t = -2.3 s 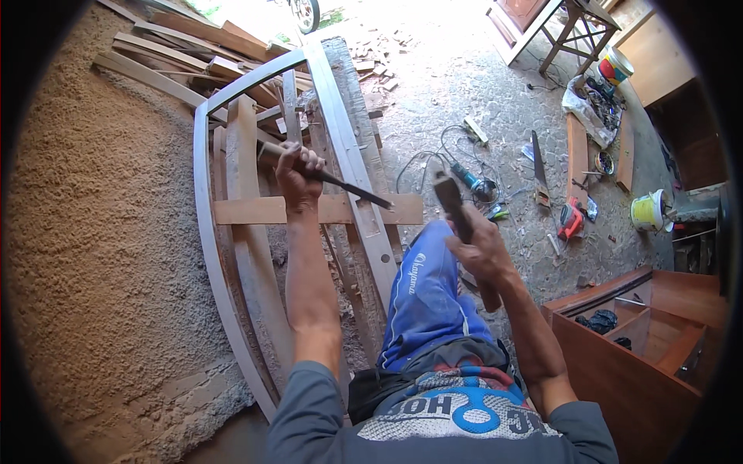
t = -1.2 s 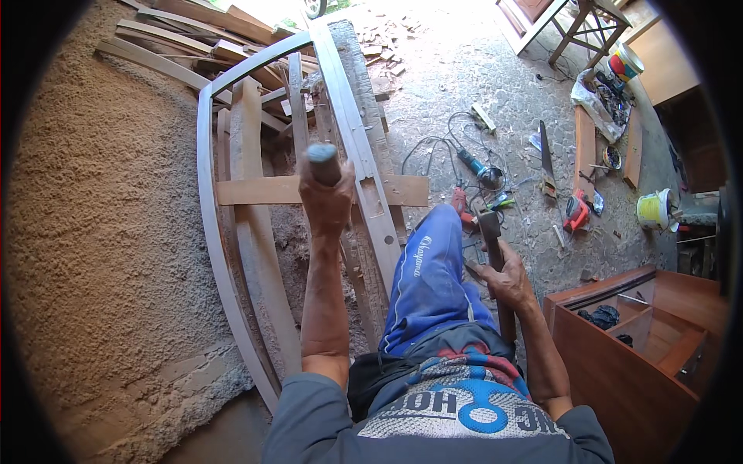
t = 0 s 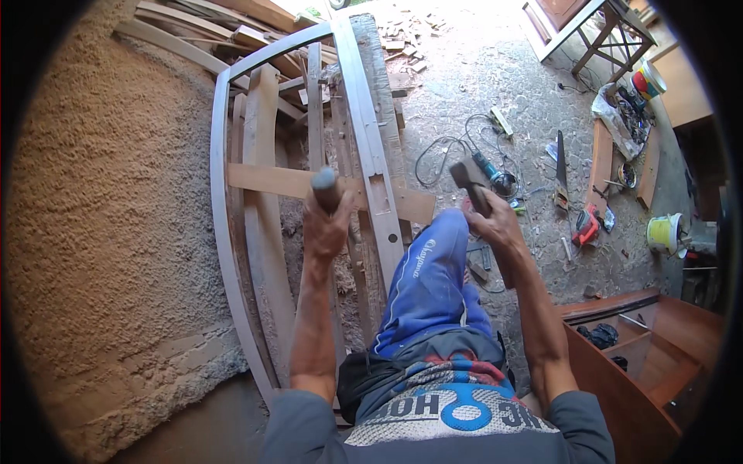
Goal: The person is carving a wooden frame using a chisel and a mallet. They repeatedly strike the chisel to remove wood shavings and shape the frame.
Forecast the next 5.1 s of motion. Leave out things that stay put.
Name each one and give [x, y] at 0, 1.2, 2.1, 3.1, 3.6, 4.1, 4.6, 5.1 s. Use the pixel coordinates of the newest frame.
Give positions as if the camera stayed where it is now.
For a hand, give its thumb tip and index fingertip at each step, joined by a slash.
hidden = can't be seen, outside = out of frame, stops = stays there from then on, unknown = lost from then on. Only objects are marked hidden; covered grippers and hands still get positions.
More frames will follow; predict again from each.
wood-handled chisel: [326, 193] [350, 168] [344, 174] [356, 175] [357, 178] stops
hatchet with steel head and wooden handle: [479, 200] [504, 278] [499, 278] [485, 272] [410, 186] [366, 165] [383, 194] [460, 238]
left hand: [355, 194]/[341, 183] [376, 161]/[367, 167] [366, 162]/[359, 168] [386, 171]/[376, 175] [389, 180]/[380, 178] [397, 188]/[386, 171] [401, 195]/[392, 182] [374, 161]/[364, 170]
right hand: [467, 215]/[471, 192] [490, 287]/[497, 263] [488, 291]/[494, 266] [472, 285]/[477, 261] [431, 231]/[429, 182] [410, 213]/[400, 178] [420, 219]/[414, 205] [463, 268]/[470, 233]

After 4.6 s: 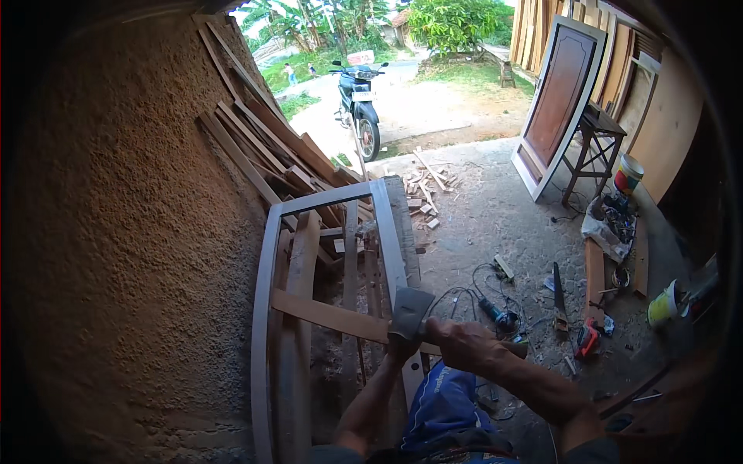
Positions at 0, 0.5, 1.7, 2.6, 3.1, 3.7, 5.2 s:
wood-handled chisel: [394, 315] [395, 316] [405, 312] hidden hidden [379, 310] [476, 330]
hatchet with steel head and wooden handle: [418, 322] [472, 347] [499, 373] [402, 316] [420, 333] [490, 370] [516, 343]
left hand: [423, 330]/[417, 320] [409, 301]/[401, 308] [425, 311]/[418, 312] [415, 336]/[409, 326] [414, 342]/[413, 327] [399, 299]/[392, 305] [495, 329]/[494, 330]
right hand: [444, 339]/[439, 330] [475, 367]/[479, 342] [485, 391]/[494, 378] [430, 341]/[431, 326] [445, 349]/[442, 337] [478, 381]/[484, 367] [501, 364]/[508, 348]

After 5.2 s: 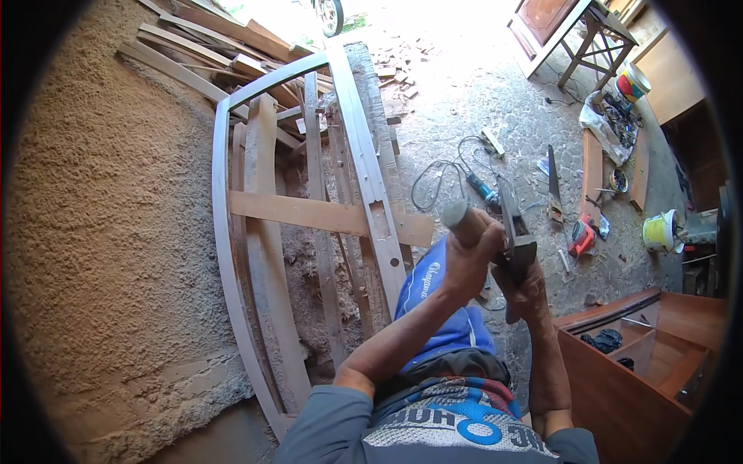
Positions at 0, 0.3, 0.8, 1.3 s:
wood-handled chisel: [467, 227] [502, 270] [528, 291] [549, 277]
hatchet with steel head and wooden handle: [517, 246] [525, 304] [549, 294] [566, 273]
left hand: [492, 229]/[490, 228] [405, 259]/[380, 233] [412, 258]/[384, 236] [418, 257]/[372, 247]
right hand: [498, 271]/[507, 251] [513, 301]/[519, 290] [541, 310]/[546, 303] [560, 291]/[566, 282]

